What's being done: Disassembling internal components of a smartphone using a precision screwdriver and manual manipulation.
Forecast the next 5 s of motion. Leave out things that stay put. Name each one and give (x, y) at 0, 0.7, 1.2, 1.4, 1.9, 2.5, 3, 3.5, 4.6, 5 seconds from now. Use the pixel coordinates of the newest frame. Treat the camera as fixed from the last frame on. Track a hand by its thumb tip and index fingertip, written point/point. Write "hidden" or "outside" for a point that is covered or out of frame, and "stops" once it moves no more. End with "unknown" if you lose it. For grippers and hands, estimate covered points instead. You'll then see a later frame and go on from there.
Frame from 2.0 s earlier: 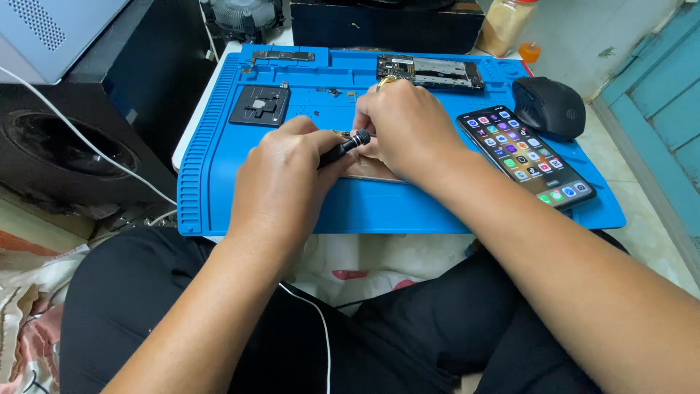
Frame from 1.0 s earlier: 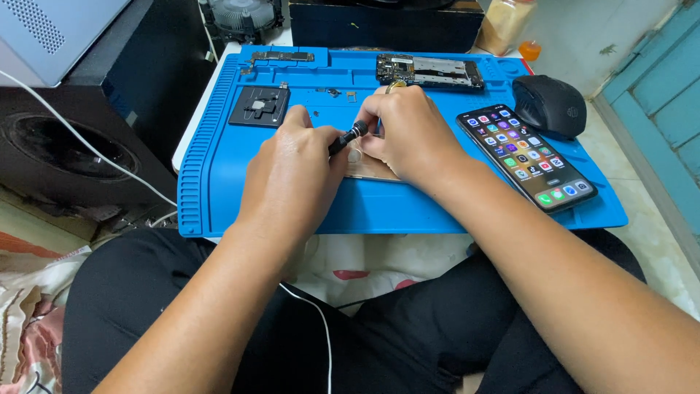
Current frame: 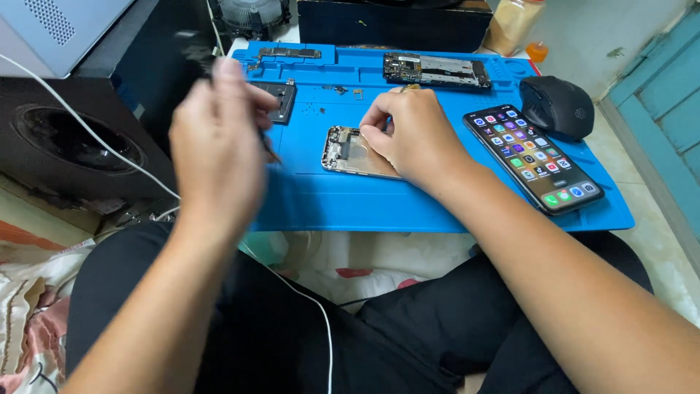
black precision screwdriver: (256, 129) (238, 45) (260, 48) (261, 49) (256, 52) (265, 94) (266, 94) (267, 95) (240, 92) (303, 127)
opened gold phone back housing: (375, 156) (378, 156) (375, 154) (376, 154) (379, 156) (385, 164) (385, 163) (384, 164) (391, 151) (388, 151)
left hand: (224, 65)/(273, 109) (261, 53)/(245, 42) (278, 53)/(265, 42) (277, 55)/(265, 46) (272, 52)/(256, 45) (286, 95)/(265, 91) (289, 95)/(266, 91) (288, 92)/(256, 98) (260, 84)/(243, 83) (321, 115)/(325, 115)
right hand: (366, 128)/(366, 137) (364, 127)/(363, 134) (368, 121)/(361, 121) (368, 120)/(358, 123) (369, 124)/(361, 128) (377, 132)/(368, 138) (376, 130)/(368, 137) (375, 130)/(366, 137) (388, 118)/(375, 123) (389, 117)/(376, 123)

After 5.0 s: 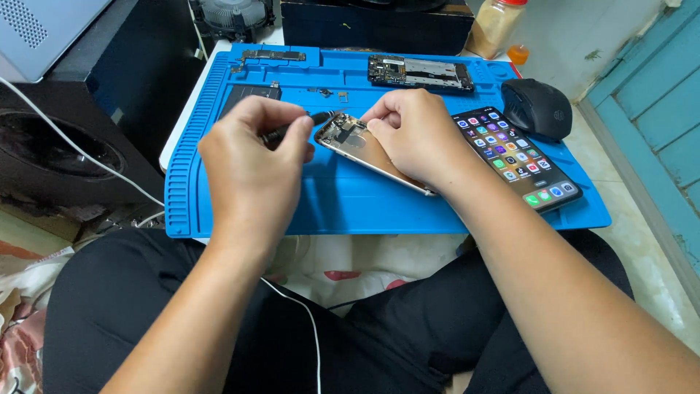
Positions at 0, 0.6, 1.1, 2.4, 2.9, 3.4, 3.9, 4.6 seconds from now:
black precision screwdriver: (287, 130) (298, 141) (298, 141) (295, 140) (295, 140) (310, 142) (312, 139) (330, 132)
left hand: (305, 118)/(309, 118) (320, 132)/(322, 129) (321, 131)/(324, 127) (317, 123)/(321, 131) (318, 121)/(322, 129) (329, 135)/(321, 128) (325, 132)/(321, 126) (325, 109)/(319, 117)

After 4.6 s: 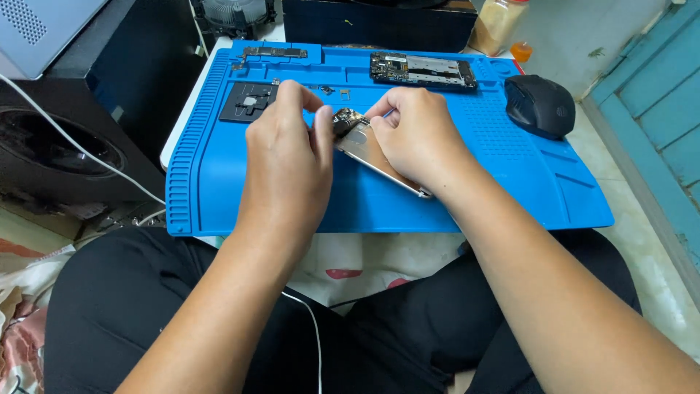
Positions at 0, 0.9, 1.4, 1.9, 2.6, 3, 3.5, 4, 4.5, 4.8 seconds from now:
black precision screwdriver: (331, 130) (339, 129) (220, 99) (173, 152) (194, 106) (219, 78) (222, 80) (242, 92) (276, 106) (282, 108)
opened gold phone back housing: (375, 152) (377, 153) (390, 146) (390, 147) stops
left hand: (327, 107)/(320, 115) (332, 121)/(337, 108) (231, 94)/(240, 76) (152, 141)/(151, 119) (191, 96)/(190, 83) (214, 58)/(206, 50) (227, 60)/(218, 49) (244, 69)/(236, 55) (262, 68)/(259, 67) (274, 72)/(267, 66)
right hand: (379, 118)/(367, 122) (381, 117)/(368, 122) (393, 109)/(381, 113) (358, 166)/(357, 129) (353, 157)/(357, 132) (356, 159)/(357, 131) (350, 152)/(357, 133) (379, 126)/(377, 107) (352, 132)/(354, 117) (357, 130)/(359, 127)

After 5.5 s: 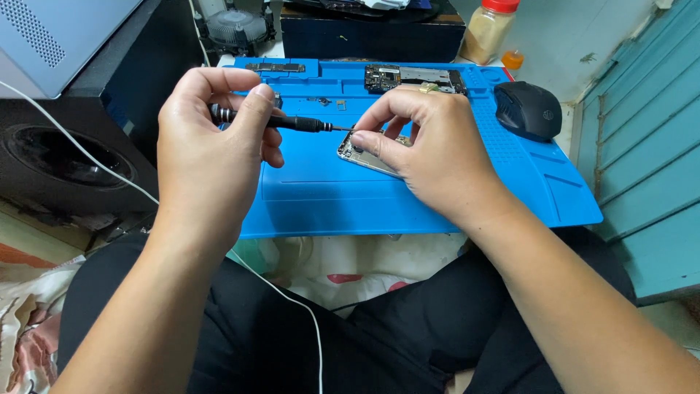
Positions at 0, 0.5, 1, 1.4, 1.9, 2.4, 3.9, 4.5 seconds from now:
black precision screwdriver: (276, 120) (295, 140) (302, 163) (334, 159) (342, 156) (345, 156) (373, 145) (374, 142)
left hand: (265, 84)/(261, 82) (296, 123)/(295, 116) (327, 159)/(328, 163) (348, 146)/(347, 150) (352, 148)/(349, 152) (354, 149)/(349, 150) (371, 152)/(373, 141) (372, 151)/(376, 135)
right hand: (352, 137)/(356, 135) (360, 148)/(369, 150) (381, 170)/(378, 125) (399, 131)/(393, 129) (398, 134)/(394, 138) stops

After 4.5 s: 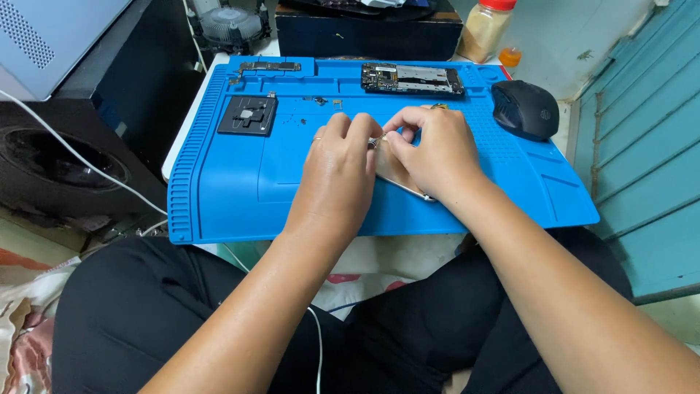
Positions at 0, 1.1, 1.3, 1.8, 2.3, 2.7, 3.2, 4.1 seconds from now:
black precision screwdriver: (370, 143) (357, 140) (359, 138) (348, 150) (334, 145) stops
left hand: (368, 152)/(372, 136) (361, 143)/(364, 134) (365, 139)/(364, 132) (370, 142)/(363, 131) (367, 132)/(356, 126) (358, 127)/(342, 121) (351, 145)/(342, 139) (353, 143)/(348, 141)
right hand: (395, 136)/(387, 136) (398, 136)/(392, 135) (398, 135)/(394, 136) (401, 136)/(396, 141) (402, 126)/(392, 120) (397, 123)/(379, 122) (388, 135)/(375, 145) (385, 136)/(375, 149)

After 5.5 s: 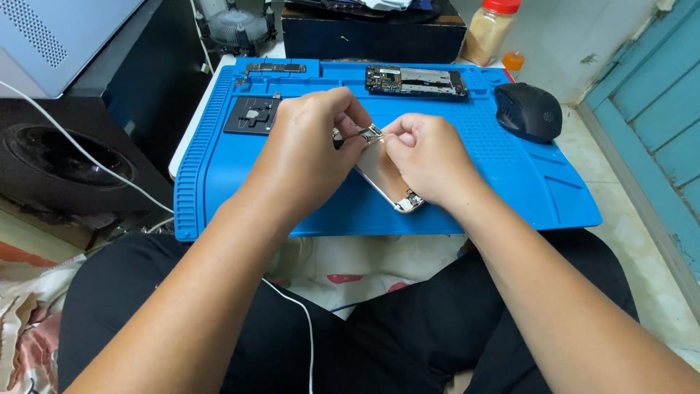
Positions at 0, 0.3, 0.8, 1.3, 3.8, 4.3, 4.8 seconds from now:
black precision screwdriver: (338, 142) (338, 145) (338, 147) (296, 140) (209, 80) (241, 57) (234, 52)
opened gold phone back housing: (383, 166) (383, 167) (383, 168) (387, 160) (395, 155) stops
left hand: (356, 139)/(364, 131) (360, 143)/(364, 136) (360, 144)/(362, 137) (318, 124)/(328, 119) (229, 88)/(171, 36) (258, 64)/(223, 22) (235, 45)/(207, 33)

